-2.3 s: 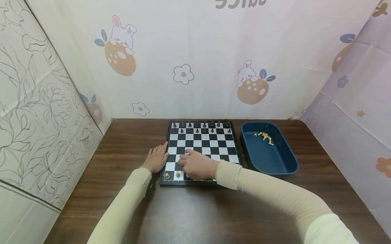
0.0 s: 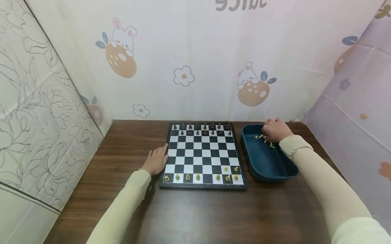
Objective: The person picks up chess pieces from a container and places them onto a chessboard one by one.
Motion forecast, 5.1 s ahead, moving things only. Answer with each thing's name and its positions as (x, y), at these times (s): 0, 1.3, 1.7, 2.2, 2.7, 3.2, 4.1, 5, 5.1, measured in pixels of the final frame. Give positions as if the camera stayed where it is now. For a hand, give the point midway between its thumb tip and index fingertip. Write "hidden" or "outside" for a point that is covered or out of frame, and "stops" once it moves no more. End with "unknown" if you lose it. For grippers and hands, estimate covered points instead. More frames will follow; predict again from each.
gold chess pawn: hidden hidden hidden (257, 138) (255, 140) (235, 151) (217, 167) stops
right hand: (273, 138) (268, 141) (268, 141) (269, 140) (262, 139) (241, 149) (220, 167) (240, 157) (245, 154)

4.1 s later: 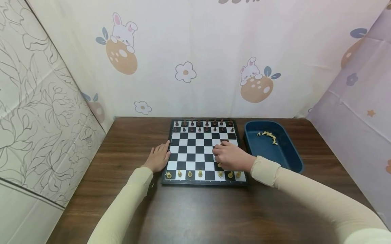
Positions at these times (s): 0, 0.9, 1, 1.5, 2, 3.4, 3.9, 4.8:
gold chess pawn: hidden hidden hidden hidden hidden (263, 136) (258, 136) (218, 154)
right hand: (223, 164) (243, 154) (248, 151) (269, 136) (269, 135) (271, 136) (265, 134) (225, 154)

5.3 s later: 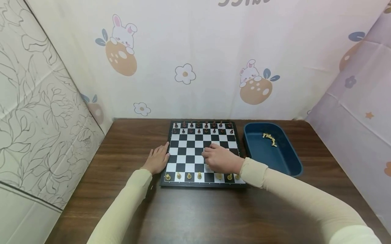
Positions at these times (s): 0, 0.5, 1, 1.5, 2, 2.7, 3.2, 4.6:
gold chess pawn: hidden hidden (274, 144) hidden hidden (271, 144) (271, 147) (216, 154)
right hand: (213, 165) (215, 164) (235, 153) (268, 139) (281, 145) (280, 145) (279, 146) (223, 153)

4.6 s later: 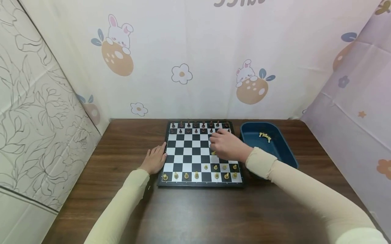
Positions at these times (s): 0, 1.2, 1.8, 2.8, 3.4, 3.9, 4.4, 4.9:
gold chess pawn: (213, 153) (197, 166) stops
gold chess pawn: hidden hidden hidden hidden hidden hidden (261, 138) (244, 136)
right hand: (221, 152) (205, 160) (244, 144) (274, 141) (273, 140) (273, 140) (268, 138) (251, 136)

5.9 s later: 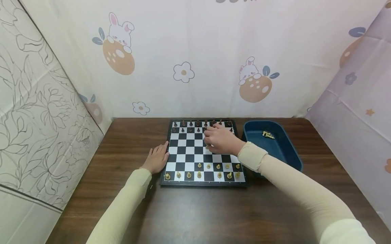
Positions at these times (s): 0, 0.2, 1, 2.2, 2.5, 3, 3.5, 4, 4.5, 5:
gold chess pawn: (208, 147) (200, 154) (189, 166) stops
right hand: (213, 146) (205, 153) (192, 165) (240, 143) (256, 138) (270, 136) (269, 134) (269, 134) (268, 134) (262, 132)

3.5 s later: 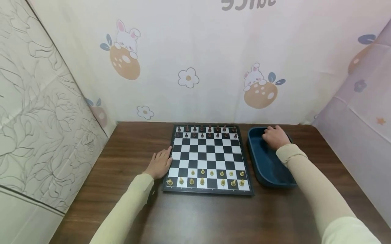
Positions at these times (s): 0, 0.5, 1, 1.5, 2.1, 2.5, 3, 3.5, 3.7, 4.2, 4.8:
gold chess pawn: hidden hidden hidden (258, 140) (243, 142) (217, 151) (186, 164) (183, 169) stops
right hand: (274, 141) (274, 141) (273, 140) (267, 139) (249, 143) (221, 154) (190, 167) (188, 171) (190, 169) (213, 155) (258, 143)

